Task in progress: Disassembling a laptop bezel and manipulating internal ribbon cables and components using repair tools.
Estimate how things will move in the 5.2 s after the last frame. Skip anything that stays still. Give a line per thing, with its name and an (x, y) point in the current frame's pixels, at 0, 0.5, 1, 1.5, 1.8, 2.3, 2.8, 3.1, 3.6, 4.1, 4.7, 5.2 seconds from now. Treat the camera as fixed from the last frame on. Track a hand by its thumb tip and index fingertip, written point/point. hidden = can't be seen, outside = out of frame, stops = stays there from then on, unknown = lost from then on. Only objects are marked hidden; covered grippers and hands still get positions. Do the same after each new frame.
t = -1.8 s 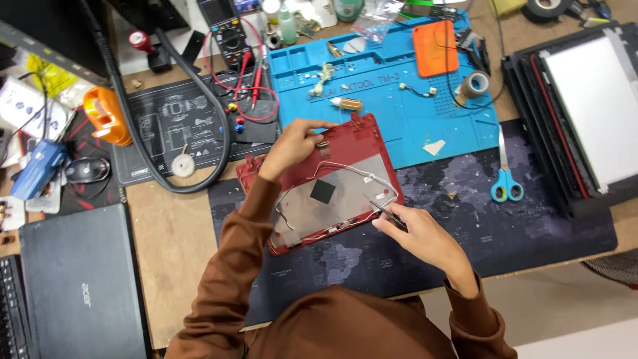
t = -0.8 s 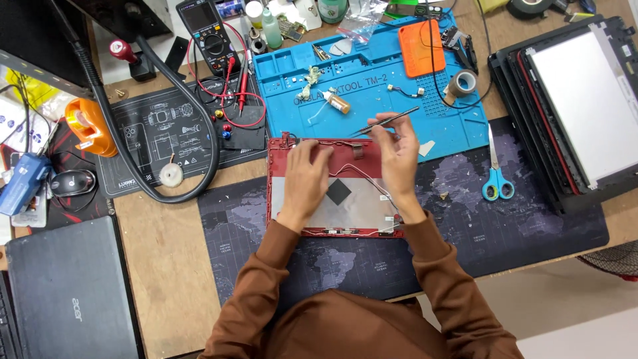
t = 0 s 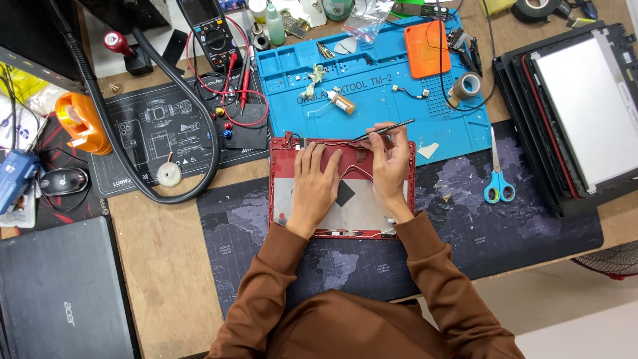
metal tweezers: (384, 130) (386, 131) (391, 131) (346, 125) (341, 126) (338, 127) (342, 125) (341, 126) (345, 126) (325, 140) stops
left hand: (334, 168)/(339, 152) (334, 168)/(340, 153) (332, 167)/(337, 157) (288, 146)/(287, 128) (289, 145)/(291, 130) (283, 150)/(290, 133) (292, 149)/(288, 149) (283, 138)/(283, 142) (279, 140)/(283, 135) (276, 144)/(284, 137) (259, 150)/(271, 132) (257, 152)/(269, 134)
right hand: (376, 132)/(378, 126) (377, 131)/(379, 129) (383, 131)/(386, 126) (337, 129)/(335, 123) (334, 132)/(333, 125) (333, 128)/(330, 126) (332, 130)/(331, 127) (333, 129)/(330, 127) (335, 131)/(335, 128) (312, 144)/(315, 139) stops

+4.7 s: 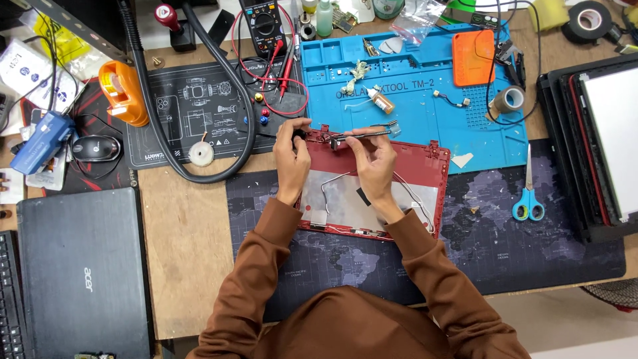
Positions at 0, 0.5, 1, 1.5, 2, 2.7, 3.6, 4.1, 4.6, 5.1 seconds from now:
metal tweezers: (363, 136) (364, 134) (353, 135) (359, 133) (365, 130) (382, 133) (341, 135) (340, 137) (348, 139) (354, 139)
left hand: (296, 139)/(311, 123) (293, 140)/(309, 124) (289, 140)/(305, 125) (286, 142)/(302, 123) (289, 143)/(305, 126) (285, 149)/(302, 128) (284, 159)/(297, 142) stops
right hand: (349, 138)/(351, 134) (350, 137)/(352, 135) (337, 141)/(339, 136) (347, 134)/(350, 132) (351, 131)/(355, 130) (371, 132)/(376, 129) (331, 135)/(341, 131) (329, 137)/(338, 132) (339, 138)/(346, 135) (347, 138)/(353, 136)

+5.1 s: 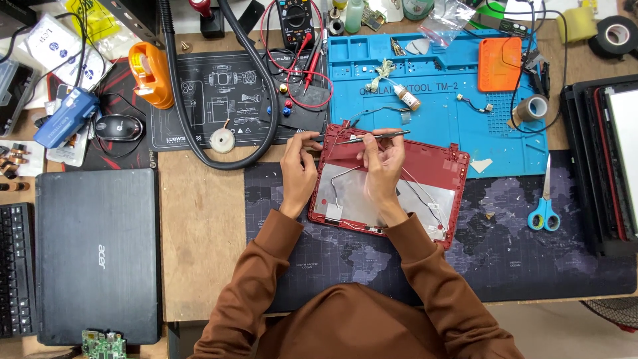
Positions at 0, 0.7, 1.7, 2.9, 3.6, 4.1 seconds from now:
red laptop screen back cover: (389, 185) (389, 187) (380, 202) stops
metal tweezers: (376, 137) (376, 135) (410, 158) (414, 126) (393, 134) (395, 133)
left hand: (303, 151)/(320, 137) (305, 152)/(322, 139) (315, 162)/(316, 155) (348, 142)/(352, 136) (346, 142)/(353, 136) (332, 143)/(348, 133)
right hand: (369, 134)/(375, 134) (367, 134)/(375, 131) (412, 164)/(420, 180) (397, 125)/(404, 121) (383, 133)/(392, 132) (384, 132)/(392, 133)

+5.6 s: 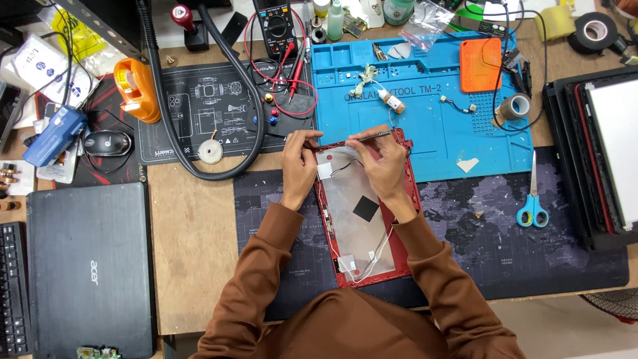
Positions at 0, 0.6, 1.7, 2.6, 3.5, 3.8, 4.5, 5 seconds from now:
red laptop screen back cover: (368, 208) (367, 208) (368, 208) (372, 211) (341, 219) (341, 217) stops
metal tweezers: (364, 138) (350, 140) (364, 135) (404, 158) (418, 201) (420, 158) (396, 141) (396, 140)
left hand: (302, 147)/(322, 135) (296, 148)/(316, 138) (297, 146)/(313, 136) (320, 186)/(314, 157) (328, 159)/(341, 144) (326, 138)/(338, 131) (340, 135)/(348, 134) (339, 134)/(347, 133)
right hand: (350, 138)/(359, 137) (337, 141)/(346, 139) (347, 138)/(354, 136) (400, 169)/(398, 186) (417, 203)/(416, 220) (422, 153)/(410, 154) (383, 141)/(383, 136) (384, 141)/(383, 136)

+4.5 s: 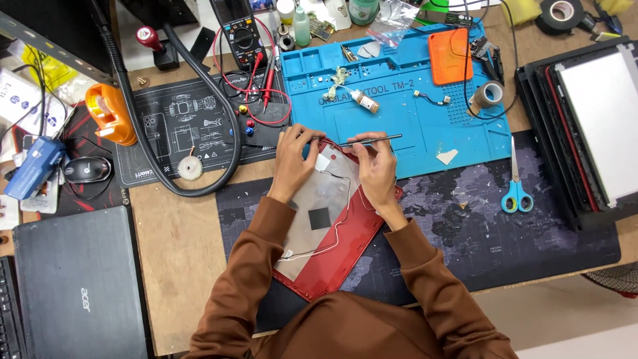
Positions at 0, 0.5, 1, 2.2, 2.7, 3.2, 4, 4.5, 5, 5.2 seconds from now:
metal tweezers: (371, 141) (371, 140) (374, 134) (383, 135) (357, 135) (362, 137) (364, 143) stops
left hand: (317, 140)/(324, 138) (315, 138)/(323, 137) (315, 138)/(323, 137) (308, 141)/(322, 143) (299, 155)/(303, 148) (301, 156)/(308, 149) (286, 158)/(307, 153) unknown
right hand: (358, 142)/(358, 137) (359, 142)/(357, 138) (360, 138)/(359, 135) (369, 136)/(372, 131) (341, 138)/(345, 136) (346, 139)/(350, 137) (352, 144)/(353, 144) stops

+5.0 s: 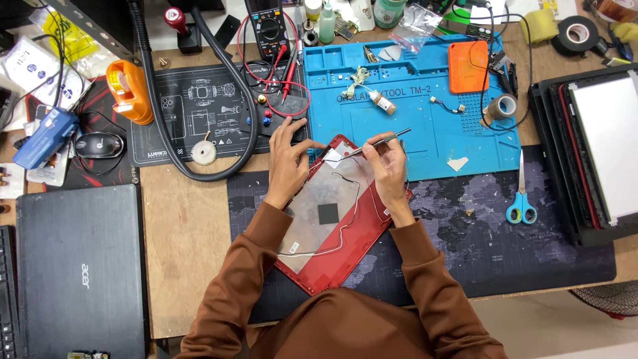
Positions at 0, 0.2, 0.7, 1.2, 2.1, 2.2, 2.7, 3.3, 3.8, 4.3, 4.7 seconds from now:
metal tweezers: (379, 143) (381, 143) (383, 144) (380, 143) (390, 140) (406, 145) (330, 170) (331, 170) (332, 178) (343, 173) (360, 169)
left hand: (302, 151)/(324, 148) (301, 151)/(324, 148) (301, 151)/(324, 149) (300, 152)/(324, 148) (302, 150)/(323, 146) (300, 156)/(319, 149) (304, 198)/(306, 172) (305, 198)/(306, 173) (303, 212)/(307, 174) (275, 209)/(298, 172) (285, 189)/(295, 171)
right hand: (365, 146)/(367, 145) (368, 145)/(370, 144) (373, 145)/(375, 144) (371, 145)/(374, 143) (379, 142)/(381, 135) (391, 145)/(394, 137) (326, 176)/(325, 170) (327, 175)/(325, 172) (324, 188)/(322, 180) (335, 179)/(333, 173) (350, 176)/(347, 169)

